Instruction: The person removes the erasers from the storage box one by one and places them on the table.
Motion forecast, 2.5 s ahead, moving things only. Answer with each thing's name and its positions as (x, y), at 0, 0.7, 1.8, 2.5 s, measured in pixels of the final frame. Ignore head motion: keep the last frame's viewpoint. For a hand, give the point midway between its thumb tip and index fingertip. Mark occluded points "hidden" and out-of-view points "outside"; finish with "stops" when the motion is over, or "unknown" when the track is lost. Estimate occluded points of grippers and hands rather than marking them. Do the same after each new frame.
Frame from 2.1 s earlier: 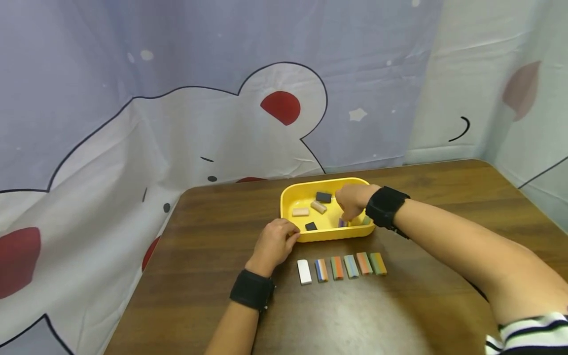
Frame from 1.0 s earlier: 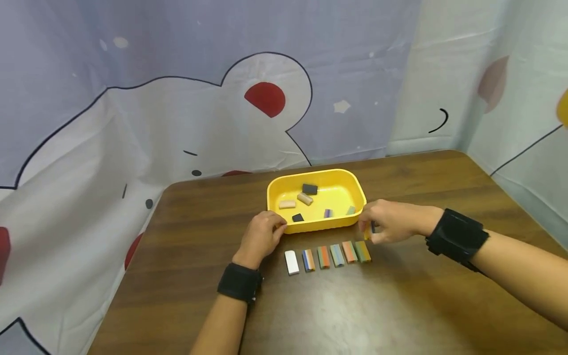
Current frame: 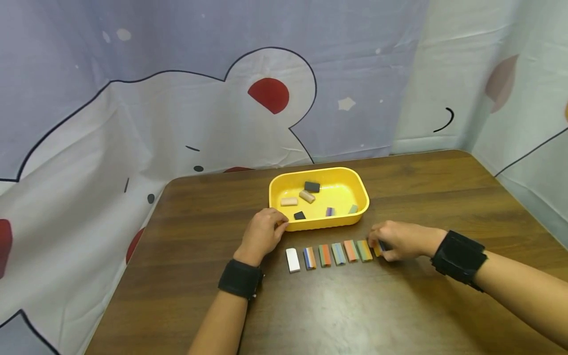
right hand: (373, 249) (373, 249) (352, 223) (330, 209)

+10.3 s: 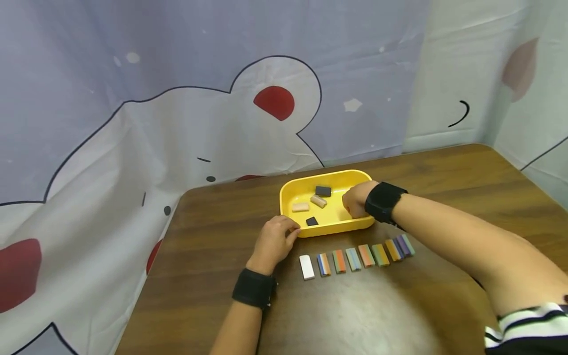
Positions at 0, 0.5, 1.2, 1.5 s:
right hand: (356, 207) (356, 209) (355, 209) (338, 213)

